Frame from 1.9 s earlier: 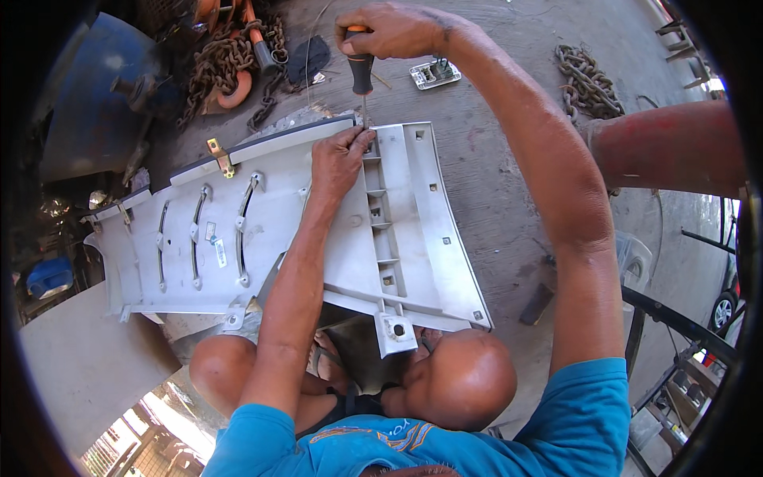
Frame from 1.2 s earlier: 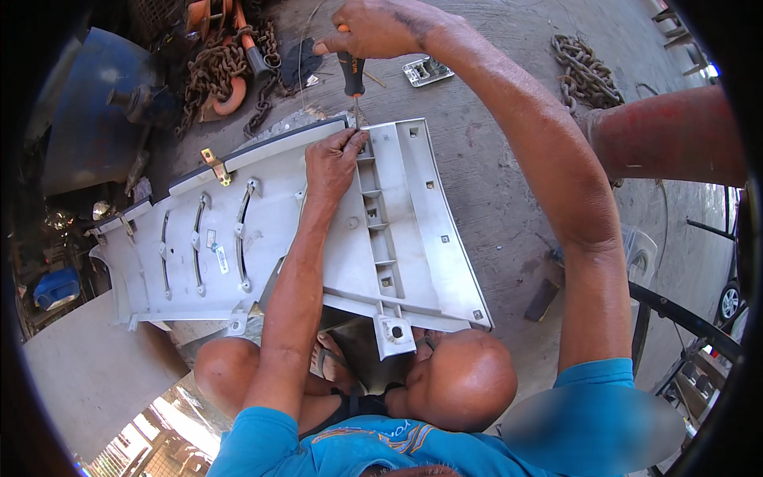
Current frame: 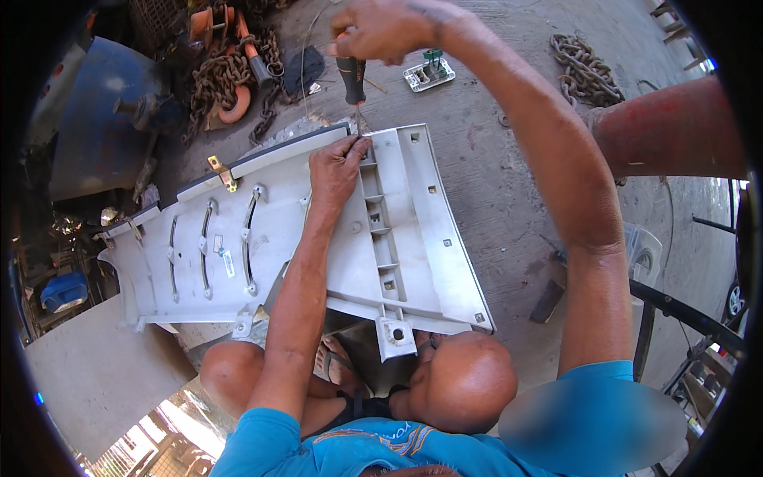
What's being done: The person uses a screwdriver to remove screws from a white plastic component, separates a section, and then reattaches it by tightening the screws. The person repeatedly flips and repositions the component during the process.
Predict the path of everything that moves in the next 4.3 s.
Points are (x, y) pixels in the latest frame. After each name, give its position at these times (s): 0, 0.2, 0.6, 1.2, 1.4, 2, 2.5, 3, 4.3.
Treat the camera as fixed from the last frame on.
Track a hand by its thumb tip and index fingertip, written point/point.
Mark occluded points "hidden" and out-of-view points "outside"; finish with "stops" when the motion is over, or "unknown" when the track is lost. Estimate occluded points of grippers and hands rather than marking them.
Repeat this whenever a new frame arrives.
black and orange screwdriver: (353, 83) (347, 84) (346, 83) (346, 86) (344, 85) (350, 84) (352, 81) (337, 93) (375, 80)
right hand: (345, 55)/(349, 52) (337, 56)/(342, 57) (335, 57)/(348, 52) (313, 47)/(324, 38) (320, 69)/(310, 63) (332, 53)/(328, 47) (333, 34)/(341, 40) (315, 59)/(311, 50) (341, 24)/(341, 8)

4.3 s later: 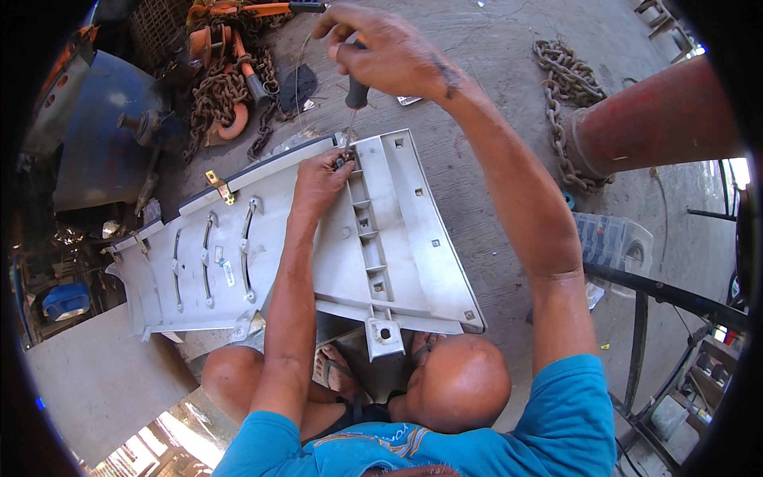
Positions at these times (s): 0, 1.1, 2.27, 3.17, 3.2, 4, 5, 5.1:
black and orange screwdriver: (356, 95) (460, 116) (373, 225) (373, 259) (372, 259) (360, 256) (365, 259) (357, 268)
left hand: (353, 165)/(348, 155) (333, 167)/(341, 199) (387, 274)/(387, 264) (384, 286)/(388, 277) stops
right hand: (323, 46)/(324, 31) (448, 23)/(451, 50) (353, 187)/(358, 163) (356, 233)/(385, 214) (356, 233)/(382, 214) (355, 262)/(360, 227) (386, 260)/(377, 233) (385, 268)/(366, 249)

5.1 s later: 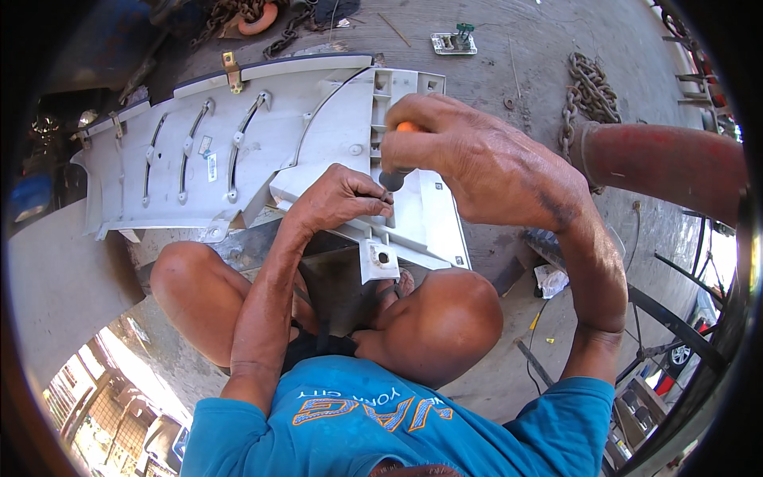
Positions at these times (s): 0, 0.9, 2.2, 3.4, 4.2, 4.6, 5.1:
black and orange screwdriver: (393, 173) (402, 173) (399, 178) (397, 178) (401, 189) (407, 176) (400, 174)
left hand: (382, 209)/(388, 202) (385, 210)/(388, 205) (386, 213)/(388, 202) (389, 212)/(392, 202) (390, 217)/(391, 205) (393, 209)/(392, 202) (318, 230)/(334, 249)
right hand: (422, 180)/(409, 156) (425, 182)/(428, 153) (426, 183)/(417, 158) (405, 170)/(425, 148) (445, 193)/(414, 174) (414, 173)/(425, 134) (427, 170)/(405, 141)

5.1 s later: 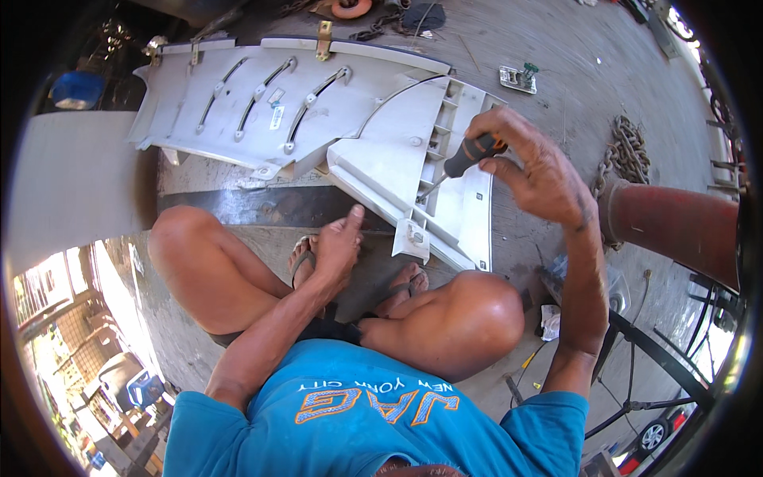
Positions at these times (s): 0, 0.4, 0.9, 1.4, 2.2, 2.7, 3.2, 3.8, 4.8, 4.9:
black and orange screwdriver: (460, 161) (476, 136) (471, 130) (478, 126) (461, 127) (471, 138) (473, 134) (469, 132) (465, 129) (472, 138)
left hand: (359, 204)/(366, 228) (378, 194)/(377, 215) (392, 194)/(383, 216) (393, 197)/(389, 210) (383, 209)/(376, 216) (377, 215)/(375, 218) (377, 219)/(377, 217) (377, 216)/(376, 218) (375, 212)/(358, 226) (377, 211)/(358, 226)
right hand: (483, 166)/(473, 134) (501, 95)/(493, 86) (491, 85)/(489, 73) (505, 57)/(493, 71) (474, 56)/(467, 70) (483, 64)/(476, 92) (479, 78)/(469, 109) (471, 73)/(464, 103) (464, 70)/(457, 86) (481, 73)/(466, 98)

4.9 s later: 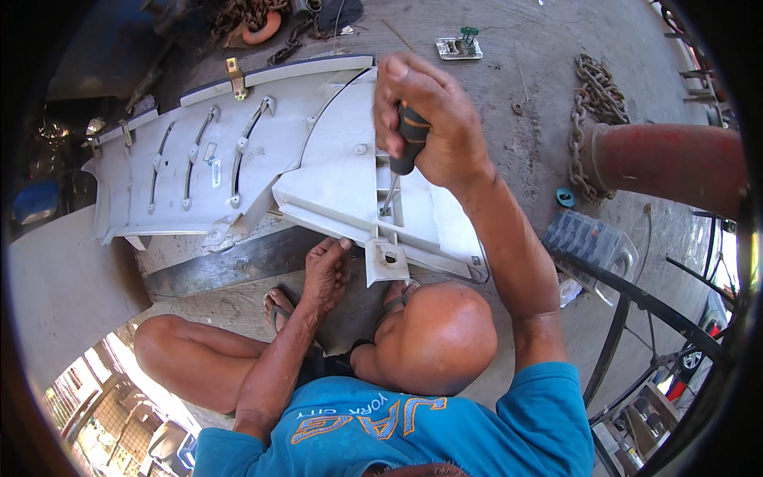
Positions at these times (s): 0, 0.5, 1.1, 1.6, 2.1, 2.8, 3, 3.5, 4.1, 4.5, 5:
black and orange screwdriver: (405, 153) (417, 148) (538, 115) (524, 127) (532, 168) (536, 195) (534, 201) (534, 205) (545, 216) (603, 248) (478, 278)
left hand: (346, 238)/(332, 258) (353, 246)/(348, 261) (318, 232)/(316, 227) (462, 153)/(457, 144) (475, 249)/(478, 242) (470, 258)/(471, 251) (468, 259)/(470, 252) (468, 256)/(471, 248) (473, 265)/(476, 254) (410, 210)/(394, 186) (186, 256)/(179, 235)
right hand: (391, 69)/(386, 103) (418, 46)/(405, 88) (576, 46)/(568, 41) (534, 63)/(529, 62) (547, 75)/(539, 88) (556, 109)/(554, 114) (554, 116)/(552, 118) (559, 117)/(560, 120) (581, 153)/(580, 140) (625, 197)/(620, 187) (466, 267)/(487, 226)

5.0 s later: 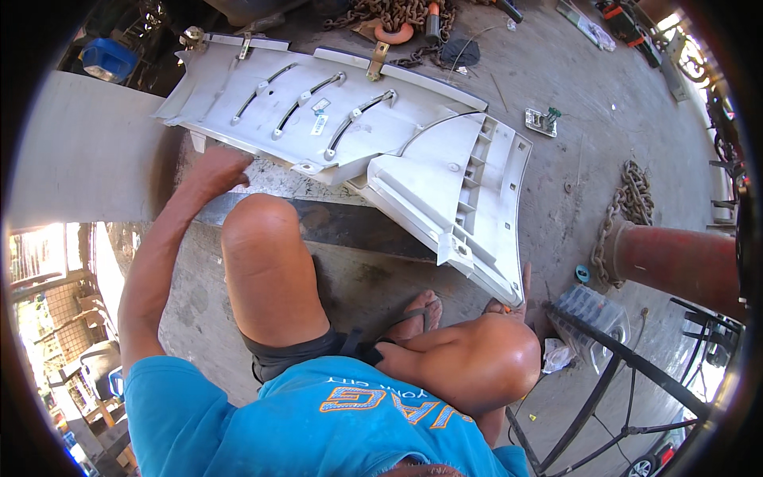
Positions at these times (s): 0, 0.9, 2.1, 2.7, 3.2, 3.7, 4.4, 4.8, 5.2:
black and orange screwdriver: (501, 310) (536, 284) (611, 193) (593, 244) (602, 270) (610, 267) (581, 303) (567, 317) (554, 322)
white plastic vented vehicle panel: (372, 141) (376, 133) (393, 121) (394, 169) (379, 176) (378, 175) (360, 192) (357, 195) (352, 204)
left hand: (244, 185)/(248, 164) (267, 148)/(263, 141) (268, 92)/(275, 70) (260, 145)/(259, 122) (261, 161)/(259, 143) (265, 157)/(263, 135) (255, 198)/(253, 180) (254, 213)/(252, 203) (253, 232)/(251, 221)
right hand: (496, 297)/(521, 270) (569, 242)/(567, 232) (623, 107)/(612, 121) (617, 155)/(619, 174) (628, 186)/(617, 208) (635, 187)/(623, 210) (620, 240)/(607, 244) (610, 282)/(598, 270) (604, 291)/(600, 269)

